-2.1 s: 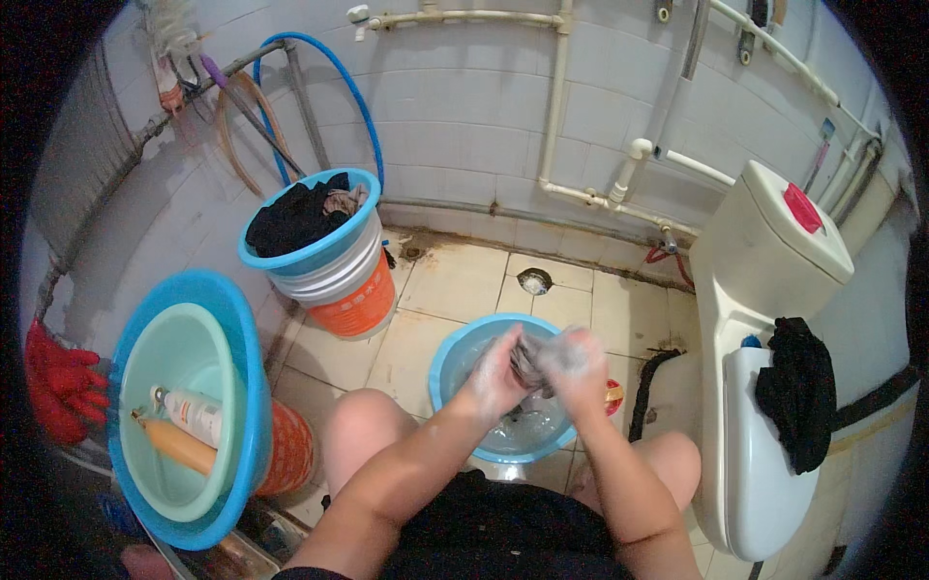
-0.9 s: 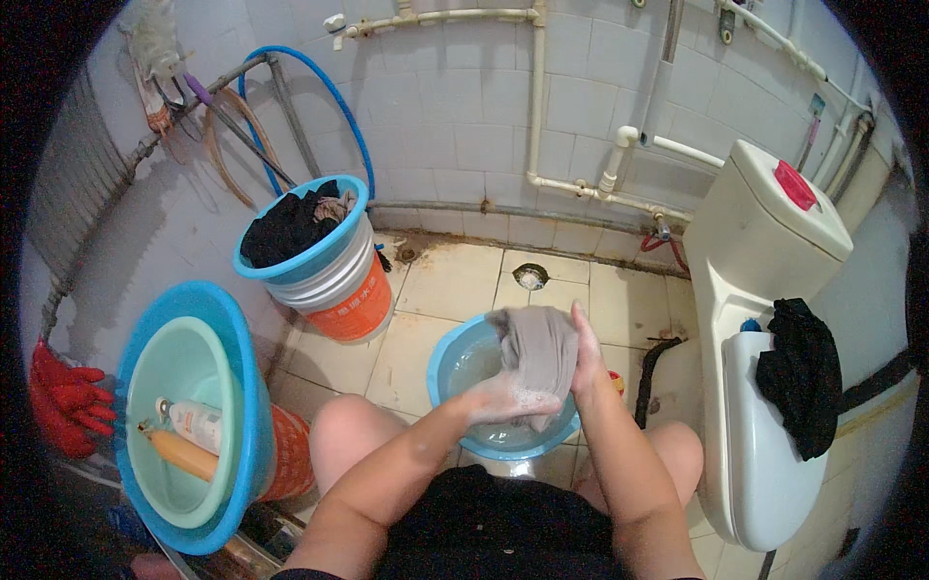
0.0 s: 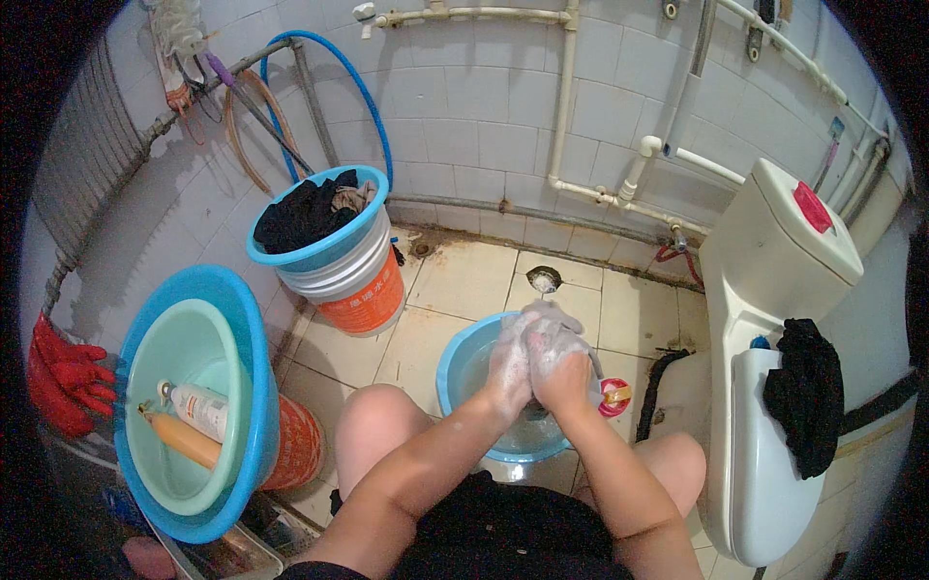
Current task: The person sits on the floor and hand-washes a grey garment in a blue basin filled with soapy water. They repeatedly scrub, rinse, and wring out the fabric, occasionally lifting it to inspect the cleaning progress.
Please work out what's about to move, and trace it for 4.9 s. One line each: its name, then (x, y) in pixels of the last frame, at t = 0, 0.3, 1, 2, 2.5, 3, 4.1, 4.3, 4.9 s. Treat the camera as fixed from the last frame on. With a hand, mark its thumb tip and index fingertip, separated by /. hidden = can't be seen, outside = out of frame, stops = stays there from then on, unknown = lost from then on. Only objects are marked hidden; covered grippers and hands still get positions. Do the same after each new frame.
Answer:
grey buttoned shirt: (543, 348) (545, 364) (551, 334) (544, 339) (557, 346) (541, 317) (529, 338) stops
left hand: (533, 313)/(550, 312) (542, 321)/(554, 324) (517, 314)/(549, 317) (514, 307)/(538, 305) (547, 310)/(558, 310) (520, 267)/(550, 268) (474, 285)/(492, 275) (475, 286)/(487, 277) (467, 271)/(483, 262)
right hand: (532, 338)/(537, 338) (583, 310)/(554, 313) (516, 359)/(512, 355) (561, 319)/(569, 300) (567, 318)/(573, 291) (538, 343)/(542, 303) (615, 303)/(603, 284) (603, 317)/(599, 285) (616, 307)/(621, 289)

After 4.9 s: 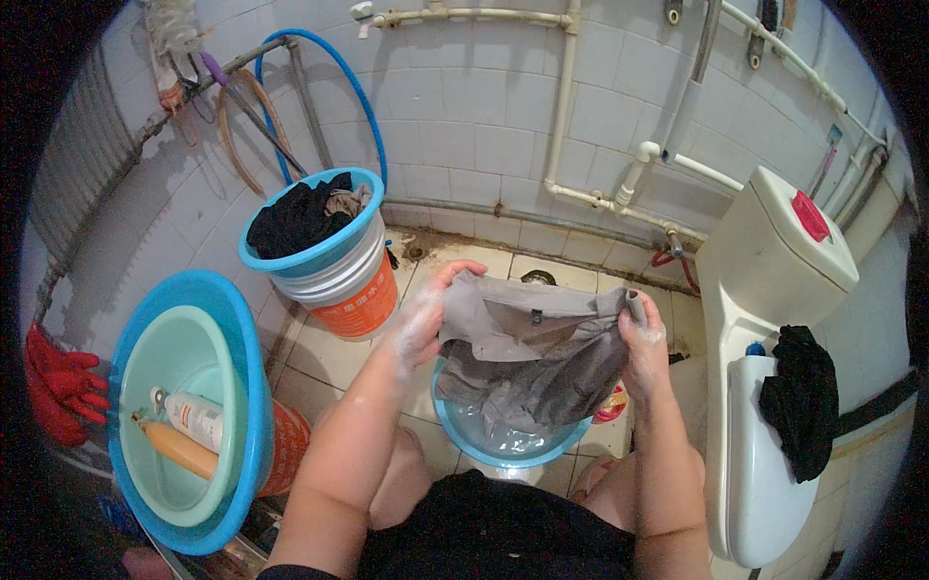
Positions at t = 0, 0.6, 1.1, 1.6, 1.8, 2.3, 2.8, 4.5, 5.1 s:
grey buttoned shirt: (530, 352) (535, 386) (542, 364) (517, 343) (520, 335) (494, 324) (506, 348) (514, 346) (526, 369)
left hand: (465, 281)/(481, 271) (523, 307)/(550, 309) (535, 309)/(545, 293) (495, 286)/(505, 271) (471, 268)/(488, 262) (472, 252)/(495, 248) (413, 257)/(428, 253) (448, 273)/(508, 279) (505, 297)/(528, 303)
right hand: (614, 316)/(619, 298) (531, 310)/(543, 320) (583, 289)/(567, 300) (565, 352)/(566, 343) (598, 302)/(605, 299) (508, 389)/(515, 346) (575, 325)/(555, 319) (594, 295)/(575, 282) (517, 331)/(543, 312)

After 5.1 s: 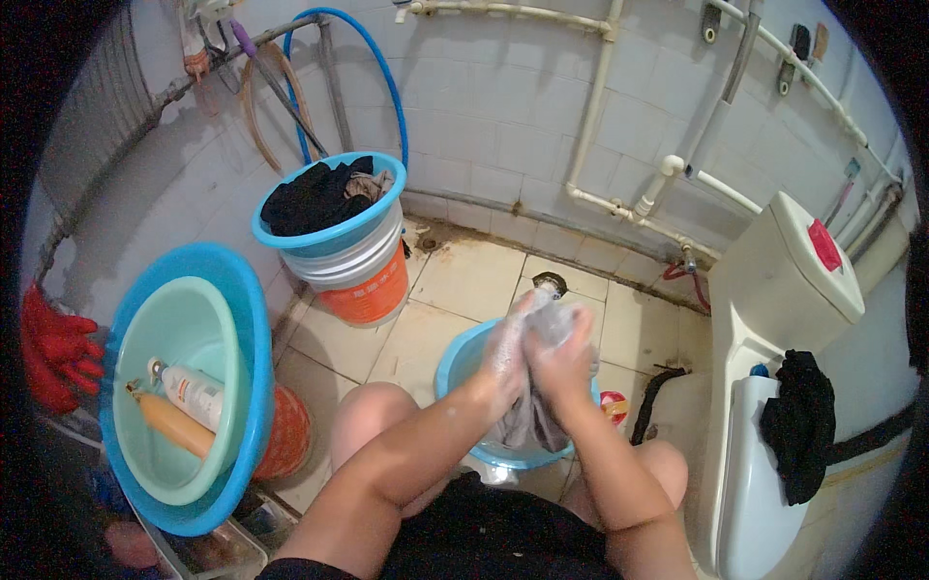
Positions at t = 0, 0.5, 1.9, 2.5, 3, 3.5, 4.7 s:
grey buttoned shirt: (540, 370) (537, 324) (557, 361) (536, 350) (540, 368) (524, 367) (533, 330)
left hand: (527, 295)/(549, 303) (478, 247)/(526, 259) (533, 311)/(548, 311) (512, 277)/(532, 287) (530, 319)/(544, 320) (520, 303)/(539, 316) (471, 284)/(481, 264)
right hand: (535, 330)/(562, 314) (597, 311)/(592, 303) (546, 322)/(557, 312) (531, 335)/(545, 316) (538, 331)/(546, 322) (518, 359)/(526, 343) (648, 307)/(639, 285)

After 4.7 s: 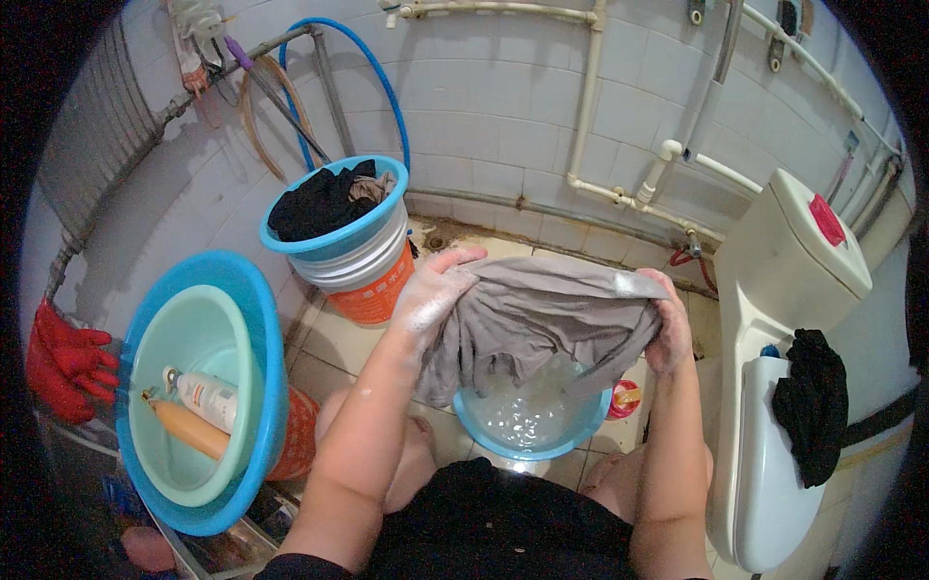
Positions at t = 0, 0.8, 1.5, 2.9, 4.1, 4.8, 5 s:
grey buttoned shirt: (537, 319) (531, 330) (531, 330) (579, 363) (555, 344) (585, 364) (581, 374)
left hand: (474, 276)/(483, 257) (458, 253)/(473, 248) (470, 259)/(484, 258) (559, 338)/(557, 325) (491, 281)/(506, 279) (568, 340)/(566, 286) (591, 353)/(584, 338)
right hand: (650, 290)/(641, 269) (620, 321)/(607, 293) (587, 299)/(576, 300) (576, 321)/(560, 322) (664, 296)/(653, 285) (611, 312)/(607, 299) (593, 315)/(589, 307)

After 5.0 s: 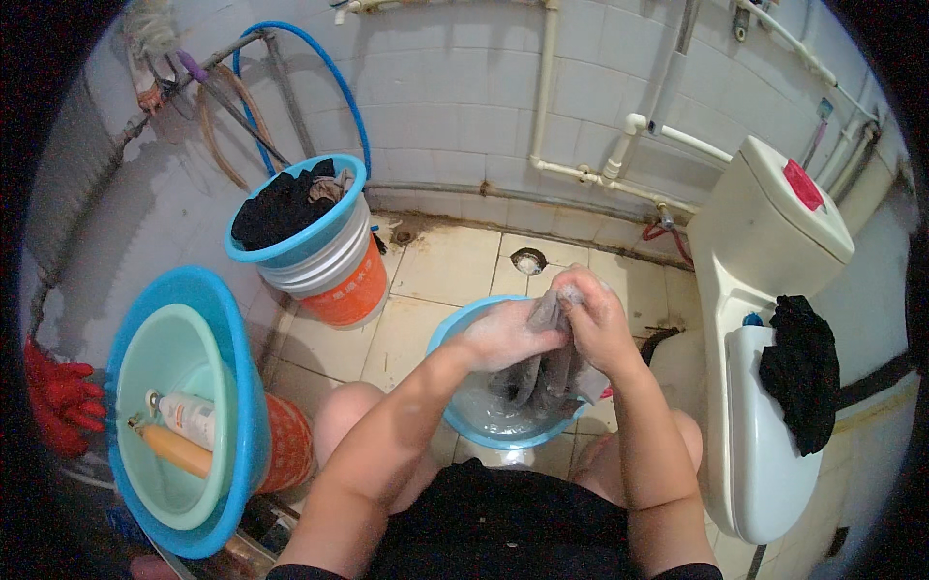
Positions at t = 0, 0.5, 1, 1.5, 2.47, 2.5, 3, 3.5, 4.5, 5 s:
grey buttoned shirt: (555, 360) (501, 329) (492, 317) (544, 311) (481, 303) (483, 302) (516, 325) (524, 336) (523, 304) (524, 303)
left hand: (563, 337)/(555, 321) (471, 249)/(501, 253) (379, 236)/(413, 222) (475, 273)/(458, 226) (400, 236)/(445, 227) (397, 236)/(441, 226) (481, 271)/(533, 294) (509, 311)/(536, 301) (538, 331)/(531, 318) (551, 348)/(564, 327)
right hand: (561, 297)/(557, 290) (555, 387)/(560, 364) (588, 288)/(577, 275) (603, 298)/(603, 247) (594, 307)/(579, 307) (606, 292)/(583, 294) (478, 342)/(486, 329) (491, 330)/(507, 328) (570, 312)/(542, 287) (567, 296)/(551, 292)

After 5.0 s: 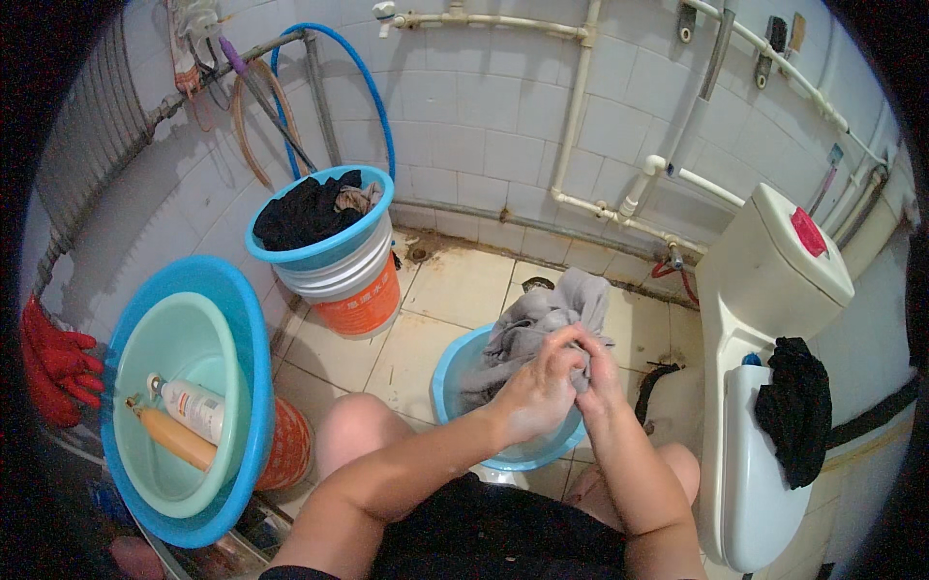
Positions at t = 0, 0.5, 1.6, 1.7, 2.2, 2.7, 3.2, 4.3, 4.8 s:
grey buttoned shirt: (540, 331) (590, 316) (559, 336) (557, 340) (551, 335) (527, 358) (527, 374) (521, 362) (545, 371)
left hand: (562, 375)/(578, 356) (533, 361)/(527, 299) (497, 325)/(503, 301) (479, 325)/(486, 303) (467, 274)/(472, 262) (467, 269)/(470, 267) (490, 283)/(510, 288) (469, 277)/(477, 270) (488, 322)/(479, 316)
right hand: (581, 327)/(566, 322) (617, 319)/(600, 301) (641, 306)/(655, 284) (644, 301)/(659, 280) (664, 297)/(660, 285) (654, 298)/(628, 300) (607, 315)/(581, 325) (586, 335)/(571, 339) (611, 334)/(592, 337)

